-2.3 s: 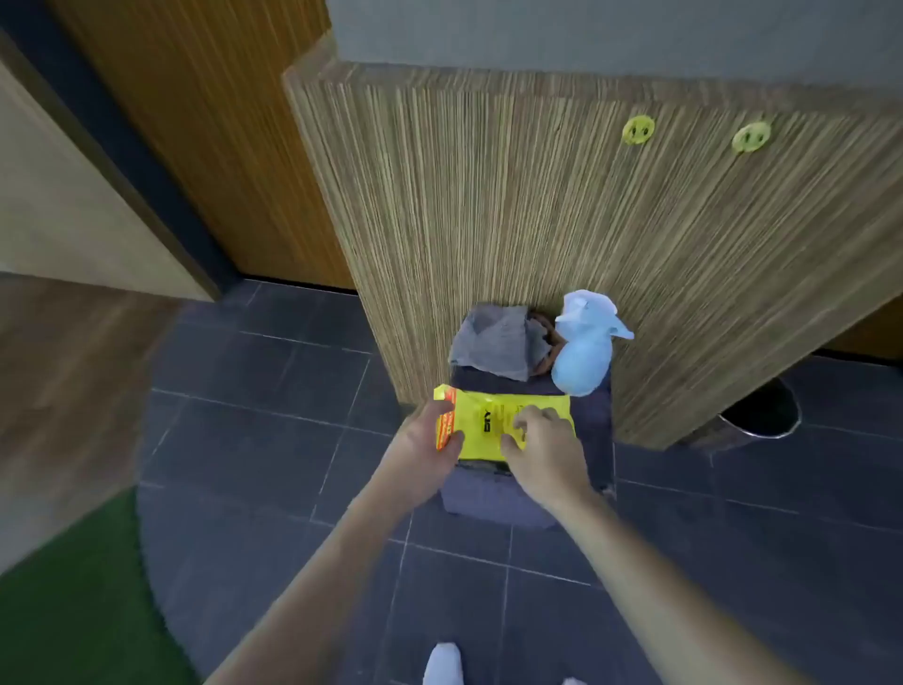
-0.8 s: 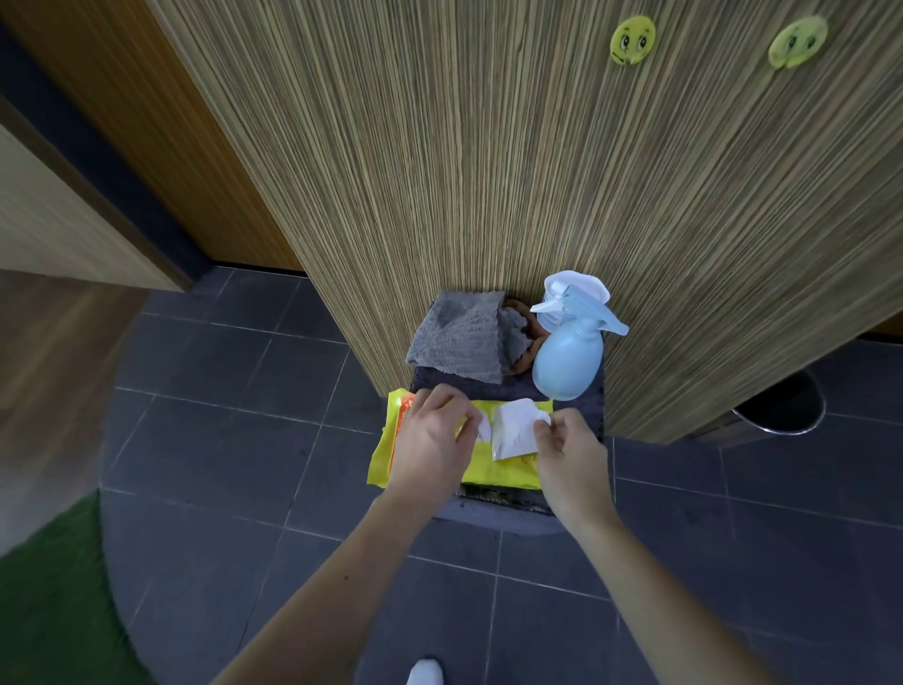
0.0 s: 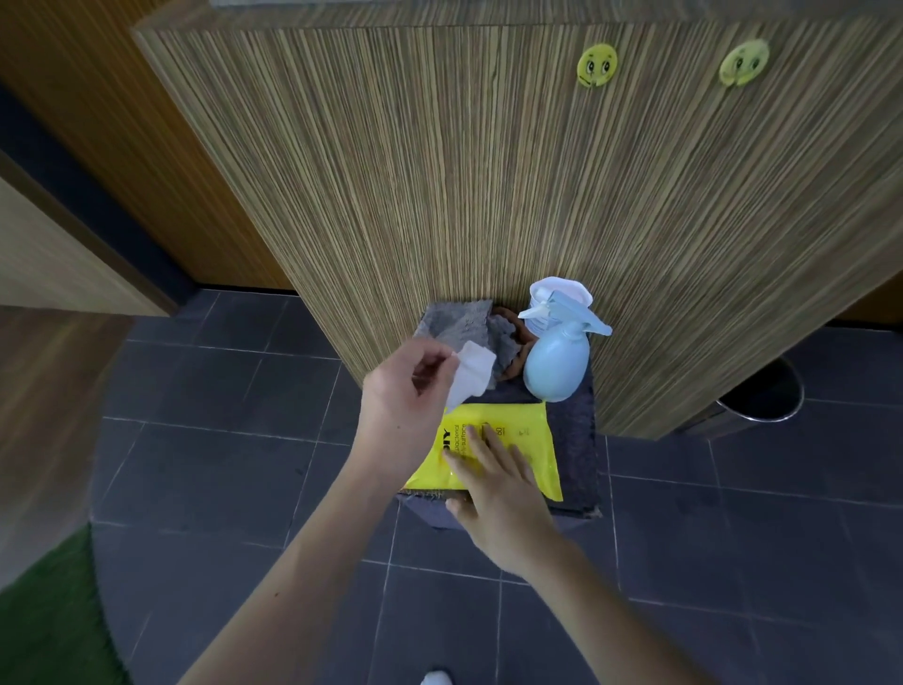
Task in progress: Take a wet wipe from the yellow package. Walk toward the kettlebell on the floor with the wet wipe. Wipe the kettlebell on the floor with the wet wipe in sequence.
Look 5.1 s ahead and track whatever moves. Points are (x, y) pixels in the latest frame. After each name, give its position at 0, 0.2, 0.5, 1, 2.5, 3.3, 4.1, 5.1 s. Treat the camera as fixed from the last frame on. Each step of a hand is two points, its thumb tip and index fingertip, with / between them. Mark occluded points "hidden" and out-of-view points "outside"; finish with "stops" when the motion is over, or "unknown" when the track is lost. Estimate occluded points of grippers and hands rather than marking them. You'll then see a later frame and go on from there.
white wet wipe: (470, 371) (514, 374) (742, 446) hidden hidden hidden hidden outside
left hand: (449, 359)/(453, 361) (495, 370)/(494, 375) (718, 417)/(709, 424) unknown
right hand: (451, 495)/(448, 451) (489, 492)/(494, 450) (689, 520)/(699, 466) unknown

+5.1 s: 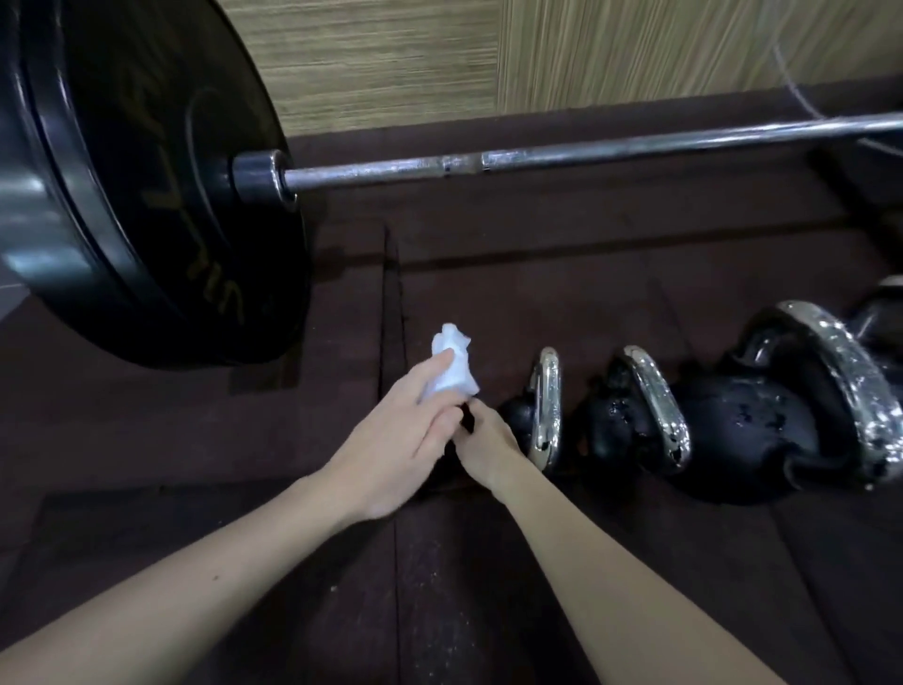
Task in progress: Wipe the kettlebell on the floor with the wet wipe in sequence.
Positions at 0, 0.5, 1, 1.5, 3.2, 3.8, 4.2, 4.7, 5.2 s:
white wet wipe: (451, 363) (434, 400) (467, 348) (451, 392) (462, 349) (424, 448) (524, 330) (562, 368) (557, 371)
left hand: (452, 411)/(471, 391) (444, 428)/(444, 371) (458, 345)/(453, 368) (447, 390)/(452, 377) (444, 365)/(436, 367) (420, 428)/(435, 426) (524, 325)/(547, 311) (566, 356)/(542, 315) (564, 384)/(540, 343)
right hand: (448, 419)/(459, 400) (447, 424)/(452, 401) (446, 430)/(461, 391) (456, 434)/(462, 393) (445, 434)/(458, 402) (452, 477)/(477, 418) (543, 520)/(568, 422) (539, 498)/(562, 398) (540, 505)/(556, 401)

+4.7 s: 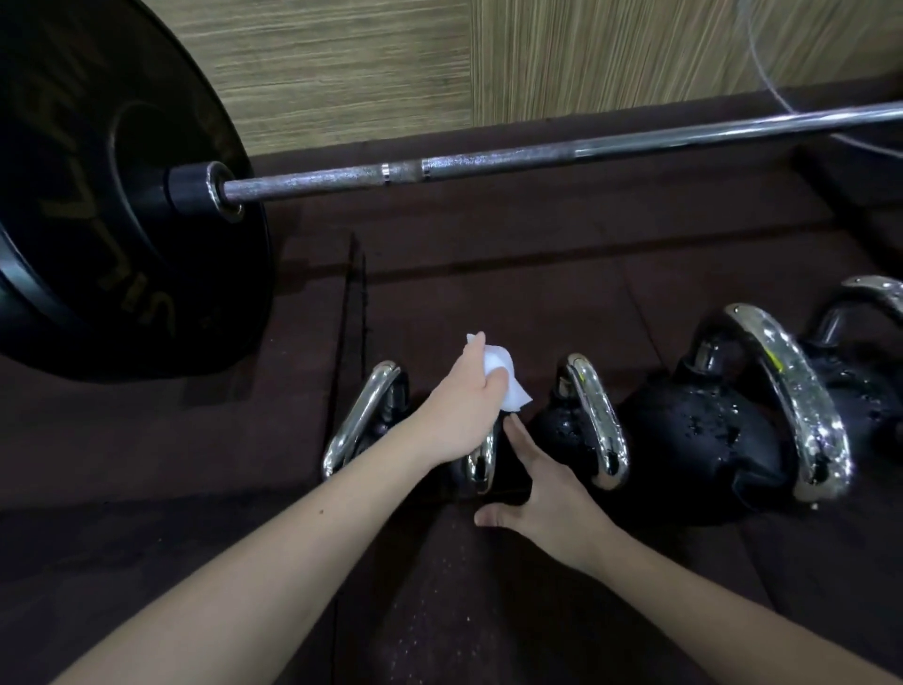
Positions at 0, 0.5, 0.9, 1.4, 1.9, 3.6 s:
white wet wipe: (499, 377) (492, 381) (490, 404) (497, 357) (492, 471) (473, 451)
left hand: (500, 365)/(482, 323) (497, 394)/(477, 352) (496, 418)/(471, 369) (482, 357)/(490, 364) (494, 474)/(486, 427) (483, 461)/(458, 411)

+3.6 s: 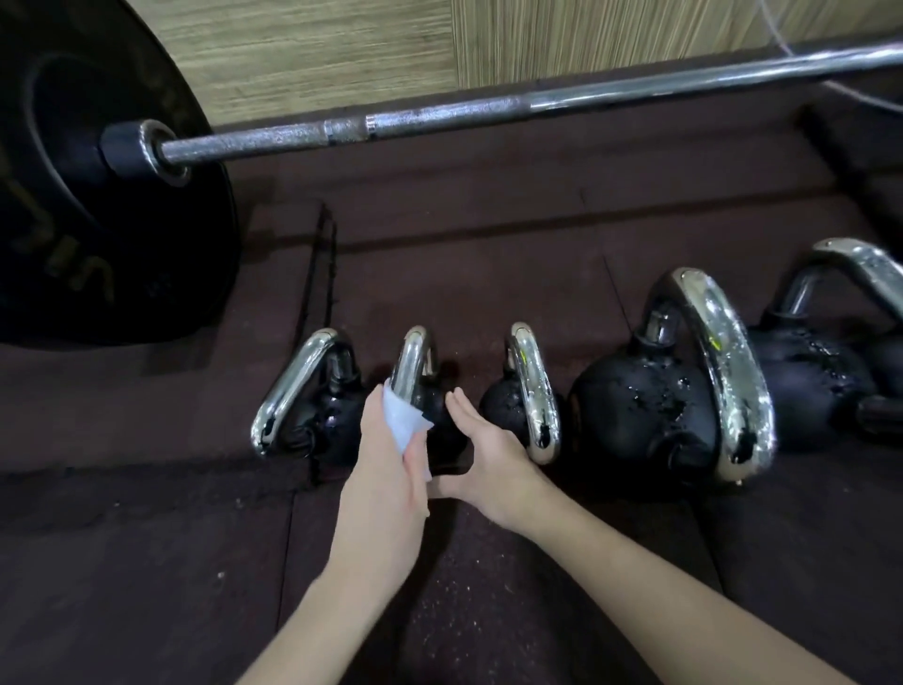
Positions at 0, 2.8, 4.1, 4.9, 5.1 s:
white wet wipe: (404, 421) (534, 357) (542, 351) (754, 325) (723, 285)
left hand: (413, 432)/(391, 380) (555, 379)/(524, 333) (559, 379)/(512, 321) (826, 391)/(804, 382) (760, 312)/(759, 302)
right hand: (412, 492)/(445, 389) (498, 513)/(546, 405) (516, 500)/(559, 397) (685, 511)/(733, 397) (661, 505)/(716, 368)

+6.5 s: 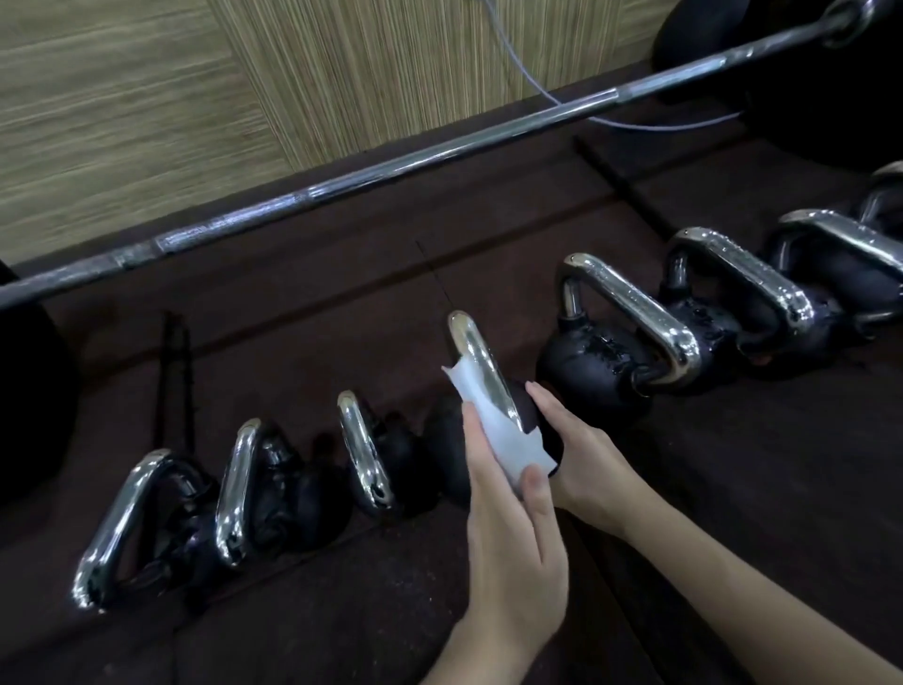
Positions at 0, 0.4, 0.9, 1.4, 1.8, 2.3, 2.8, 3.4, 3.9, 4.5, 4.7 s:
white wet wipe: (499, 424) (463, 331) (519, 424) (484, 343) (496, 350) (530, 210) (647, 330) (627, 309) (680, 391) (628, 308) (713, 369)
left hand: (528, 460)/(477, 394) (489, 349)/(455, 305) (522, 485)/(547, 452) (507, 380)/(527, 366) (504, 378)/(518, 362) (498, 183)/(506, 216) (660, 293)/(632, 306) (643, 283)/(614, 296) (713, 366)/(679, 357) (610, 290)/(614, 290) (707, 359)/(680, 361)
right hand: (507, 481)/(529, 376) (505, 500)/(528, 381) (501, 500)/(520, 388) (500, 513)/(523, 383) (502, 512)/(528, 381) (623, 454)/(640, 407) (606, 420)/(631, 367) (602, 413)/(635, 359) (615, 411)/(635, 384) (605, 412)/(642, 347) (622, 415)/(634, 385)

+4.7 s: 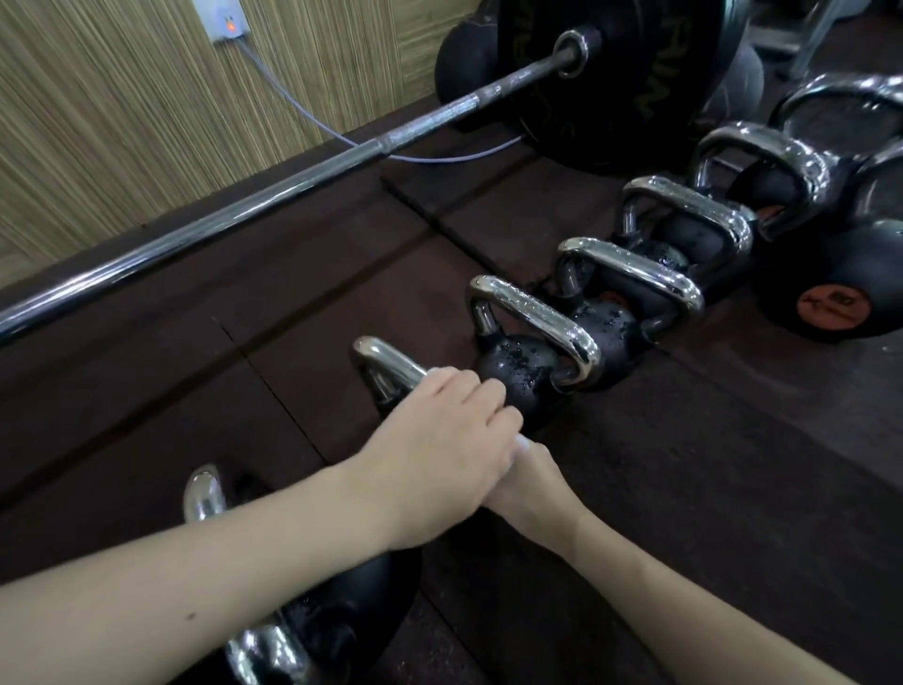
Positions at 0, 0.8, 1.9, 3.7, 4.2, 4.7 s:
white wet wipe: (521, 443) (456, 246) (555, 314) (592, 351) (595, 333) (536, 221)
left hand: (510, 437)/(490, 440) (449, 243)/(459, 261) (542, 295)/(535, 315) (585, 342)/(574, 341) (581, 340)/(578, 342) (530, 207)/(535, 242)
right hand: (468, 489)/(476, 446) (546, 435)/(567, 370) (542, 408)/(560, 361) (554, 415)/(563, 344) (564, 414)/(556, 358) (667, 353)/(667, 319)

